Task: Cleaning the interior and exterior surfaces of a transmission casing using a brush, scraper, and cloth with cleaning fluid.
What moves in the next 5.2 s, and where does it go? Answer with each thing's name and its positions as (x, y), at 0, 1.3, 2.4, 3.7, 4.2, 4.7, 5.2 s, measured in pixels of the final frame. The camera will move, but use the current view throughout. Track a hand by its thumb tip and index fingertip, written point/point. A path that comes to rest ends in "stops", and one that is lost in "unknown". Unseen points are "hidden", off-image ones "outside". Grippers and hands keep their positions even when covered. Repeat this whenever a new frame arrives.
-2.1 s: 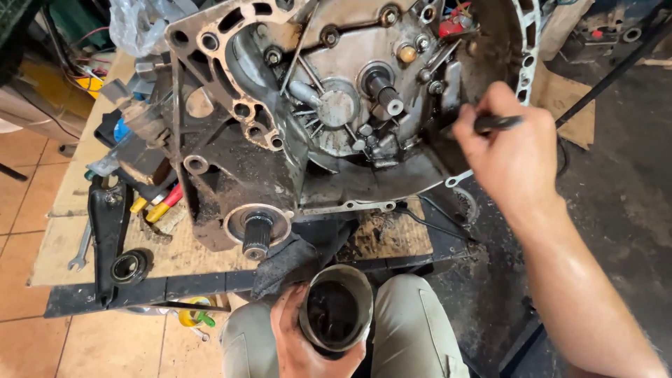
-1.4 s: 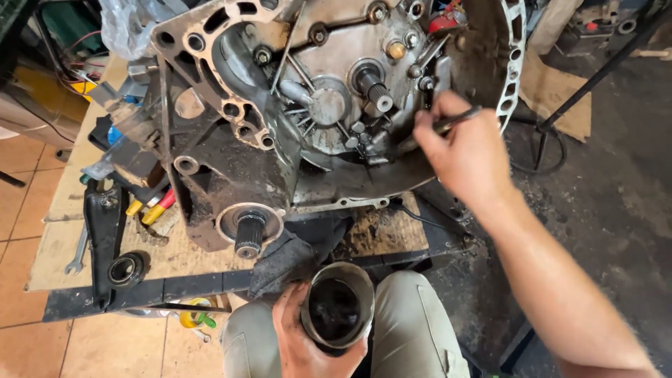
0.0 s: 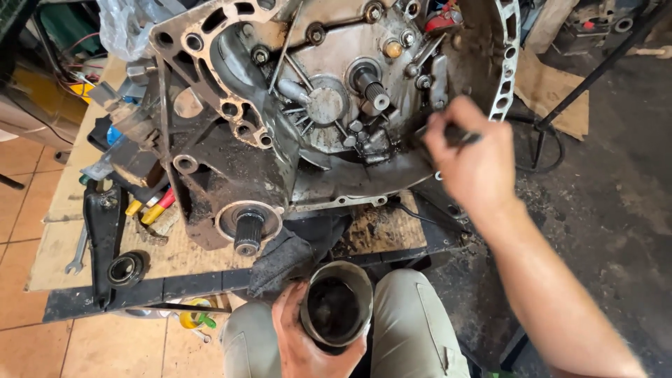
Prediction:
flat paintbrush with dark handle: (446, 135) (387, 171) (386, 155) (420, 153) (426, 163) (432, 273) (222, 310)
cut plastic cup of cleaning fluid: (336, 307) (342, 304) (338, 307) (344, 305) (333, 305) (303, 300) (191, 326)
left hand: (358, 320)/(300, 286) (365, 304)/(304, 280) (360, 311)/(302, 285) (368, 309)/(309, 282) (355, 318)/(294, 285) (327, 322)/(262, 286) (226, 331)/(142, 329)
right hand: (438, 120)/(433, 138) (415, 170)/(376, 171) (375, 141)/(383, 149) (407, 143)/(404, 149) (414, 152)/(412, 156) (449, 271)/(431, 269) (214, 325)/(218, 301)

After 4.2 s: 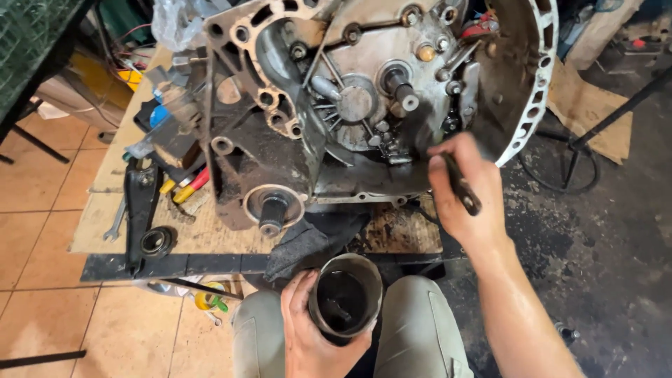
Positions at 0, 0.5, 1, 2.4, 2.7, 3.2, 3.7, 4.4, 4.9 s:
flat paintbrush with dark handle: (449, 168) (446, 275) (242, 288) (216, 185) (208, 179) (188, 172) (145, 166) (153, 170) (144, 173)
cut plastic cup of cleaning fluid: (345, 297) (317, 288) (212, 300) (199, 231) stops
small thin black wire brush: (446, 228) (446, 228) (446, 228) (461, 241) (424, 264) (338, 279) (344, 284) (343, 289) (338, 292)
left hand: (365, 313)/(309, 273) (338, 313)/(279, 271) (242, 310)/(168, 297) (236, 240)/(158, 217) (215, 241)/(193, 180) (196, 184)/(200, 175) (160, 171)/(149, 156) (167, 176)/(156, 163) (156, 172)/(118, 157)
right hand: (438, 156)/(436, 160) (463, 274)/(445, 271) (233, 300)/(238, 279) (481, 254)/(476, 240) (430, 277)/(436, 261) (351, 287)/(348, 273) (358, 293)/(354, 277) (357, 299)/(353, 283) (350, 301)/(347, 286)

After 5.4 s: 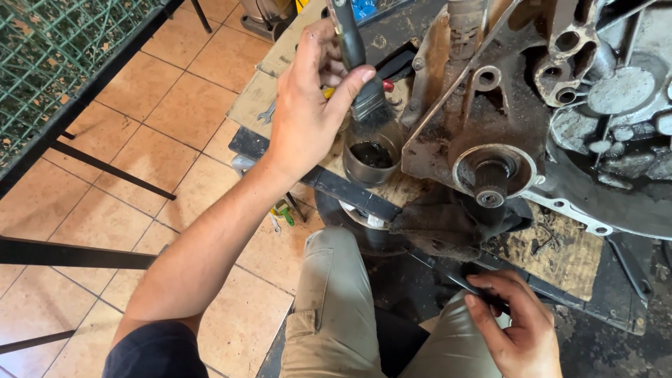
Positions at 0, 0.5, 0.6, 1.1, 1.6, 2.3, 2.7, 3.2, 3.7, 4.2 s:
flat paintbrush with dark handle: (356, 65) (349, 64) (343, 58) (322, 49) (360, 84) (331, 115) (458, 253) outside outside outside
cut plastic cup of cleaning fluid: (372, 153) (372, 153) (372, 153) (372, 153) (372, 153) (368, 185) (488, 276) (632, 321) outside outside
small thin black wire brush: (460, 279) (461, 280) (452, 262) (428, 251) (427, 243) (490, 304) (548, 360) outside outside outside
left hand: (369, 72)/(344, 30) (359, 65)/(330, 22) (347, 52)/(315, 20) (322, 41)/(298, 31) (370, 92)/(357, 58) (344, 122)/(320, 90) (465, 257)/(448, 231) (641, 350)/(655, 338) (653, 339)/(625, 298) (665, 283)/outside
right hand: (471, 297)/(471, 281) (472, 297)/(471, 280) (466, 285)/(467, 267) (436, 264)/(436, 247) (425, 251)/(426, 231) (343, 204)/(394, 206) (431, 296)/(514, 291) (570, 322)/(611, 328) (543, 336)/(652, 350) (553, 324)/(663, 340)

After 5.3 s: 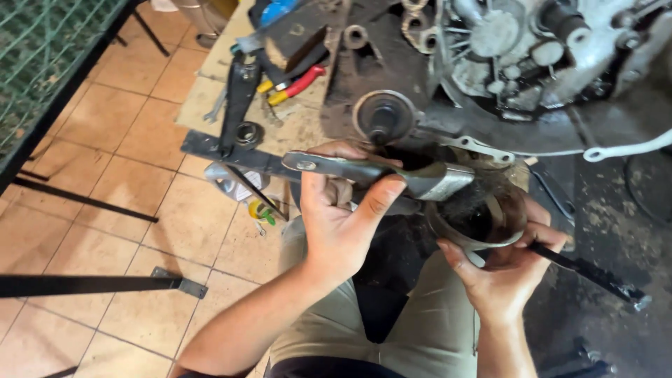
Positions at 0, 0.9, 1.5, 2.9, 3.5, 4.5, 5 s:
flat paintbrush with dark handle: (391, 175) (274, 101) (285, 110) stops
cut plastic cup of cleaning fluid: (478, 213) (434, 216) (431, 217) (510, 209) (494, 200) (379, 199) (306, 181)
small thin black wire brush: (580, 269) (542, 262) (530, 270) (518, 228) (522, 226) outside outside
left hand: (395, 183)/(357, 159) (257, 95)/(258, 103) (358, 232)/(351, 178) (485, 221)/(483, 177) (476, 214)/(466, 166) (382, 228)/(346, 166) (331, 207)/(275, 162)
right hand: (445, 245)/(524, 232) (415, 251)/(466, 201) (414, 257)/(472, 225) (555, 258)/(542, 234) (552, 253)/(545, 218) outside (634, 53)/(668, 1)

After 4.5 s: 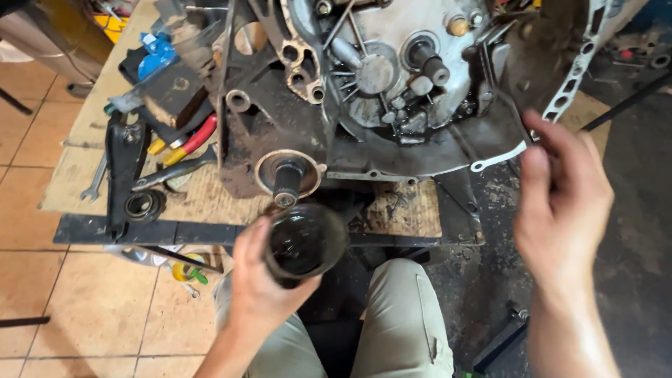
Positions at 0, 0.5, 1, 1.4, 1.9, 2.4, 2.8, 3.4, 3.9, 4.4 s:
cut plastic cup of cleaning fluid: (304, 245) (222, 243) (212, 210) (212, 206) stops
small thin black wire brush: (514, 110) (487, 33) (490, 27) (492, 22) (494, 33) (475, 27) (492, 29) (497, 31) (514, 97) (382, 238)
dark gray rag: (336, 210) (336, 210) (336, 210) (336, 210) (336, 210) (336, 210) (336, 210) (336, 210) (336, 210) (323, 234)
left hand: (316, 270)/(262, 219) (259, 260)/(179, 231) (254, 230)/(165, 204) (256, 224)/(167, 198) (257, 225)/(165, 203) (264, 247)/(167, 229) (350, 315)/(345, 297) (353, 309)/(354, 302) (316, 266)/(308, 240) (321, 230)/(315, 226)
right hand: (530, 149)/(529, 119) (481, 80)/(493, 39) (479, 79)/(488, 38) (480, 76)/(494, 37) (477, 81)/(492, 43) (470, 78)/(482, 38) (474, 80)/(490, 39) (485, 81)/(497, 43) (516, 149)/(518, 111) (396, 264)/(390, 235)

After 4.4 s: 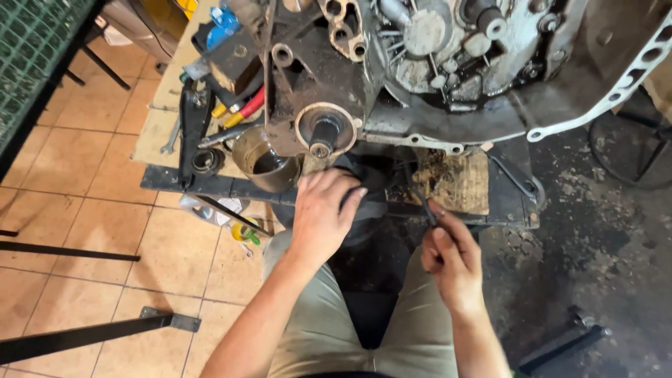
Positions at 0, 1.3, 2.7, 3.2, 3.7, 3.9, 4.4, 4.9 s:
small thin black wire brush: (425, 205) (395, 211) (388, 210) (398, 208) (390, 216) (412, 203) (417, 207) (384, 221)
dark gray rag: (362, 187) (367, 182) (370, 185) (373, 186) (379, 179) (377, 178) (376, 175) (364, 179)
left hand: (363, 188)/(358, 186) (361, 167)/(359, 173) (342, 172)/(349, 161) (344, 183)/(353, 173) (367, 178)/(365, 158) (355, 174)/(357, 158) (367, 205)/(369, 176) (330, 205)/(284, 194)
right hand: (437, 231)/(434, 202) (407, 225)/(394, 208) (397, 224)/(388, 199) (411, 225)/(402, 196) (403, 227)/(395, 205) (420, 225)/(417, 198) (430, 228)/(423, 200) (407, 247)/(402, 225)

